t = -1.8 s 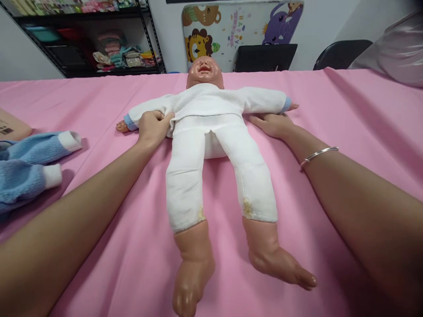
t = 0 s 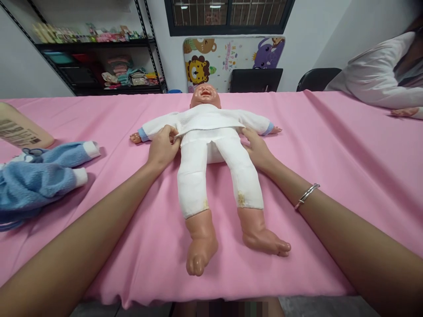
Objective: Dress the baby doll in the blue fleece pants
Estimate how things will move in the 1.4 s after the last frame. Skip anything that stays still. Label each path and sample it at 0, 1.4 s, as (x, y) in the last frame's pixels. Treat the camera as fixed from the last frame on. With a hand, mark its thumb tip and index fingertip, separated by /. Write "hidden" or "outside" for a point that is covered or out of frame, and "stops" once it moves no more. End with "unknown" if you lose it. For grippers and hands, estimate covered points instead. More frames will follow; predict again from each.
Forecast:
left hand: (179, 139)/(177, 137) (189, 147)/(186, 132)

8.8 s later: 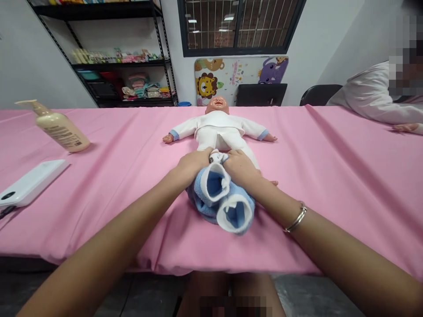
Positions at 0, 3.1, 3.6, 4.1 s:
blue fleece pants: (219, 194) (215, 173) (214, 182) (206, 184)
left hand: (216, 168)/(213, 159) (202, 145)/(201, 150) (209, 141)/(206, 153) (207, 141)/(206, 143)
right hand: (223, 163)/(223, 167) (240, 154)/(231, 150) (220, 163)/(210, 152) (221, 167)/(208, 161)

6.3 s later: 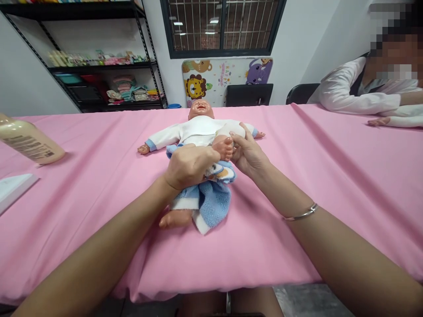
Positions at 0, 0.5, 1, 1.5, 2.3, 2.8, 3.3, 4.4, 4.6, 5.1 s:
blue fleece pants: (207, 194) (210, 192) (210, 182) (210, 180) (219, 176) (218, 176) (222, 180) (215, 169) stops
left hand: (219, 165)/(212, 163) (217, 163)/(217, 157) (214, 148)/(210, 148) (211, 148)/(207, 149) (208, 151)/(210, 143) (211, 158)/(219, 145) (233, 159)/(223, 134) (222, 147)/(212, 139) (218, 151)/(215, 149) (210, 148)/(215, 142)

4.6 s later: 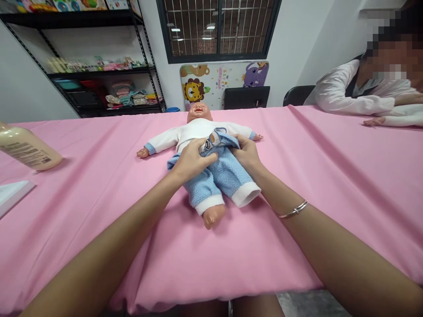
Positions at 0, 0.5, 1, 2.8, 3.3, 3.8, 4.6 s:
baby doll in white top: (200, 134) (201, 135) (204, 133) (203, 140) (204, 138) (205, 141) (205, 137)
blue fleece pants: (215, 172) (213, 172) (211, 170) (203, 174) (207, 170) (206, 172) (211, 170)
left hand: (217, 155)/(213, 153) (209, 151)/(213, 146) (205, 145)/(202, 137) (186, 148)/(185, 152) unknown
right hand: (225, 149)/(224, 143) (220, 150)/(216, 151) unknown

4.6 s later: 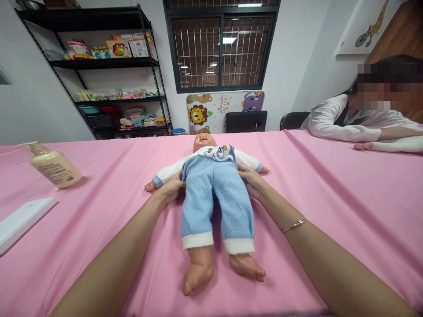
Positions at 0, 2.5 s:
left hand: (191, 188)/(196, 173) (189, 181)/(189, 183)
right hand: (229, 173)/(227, 166) (234, 159)/(233, 159)

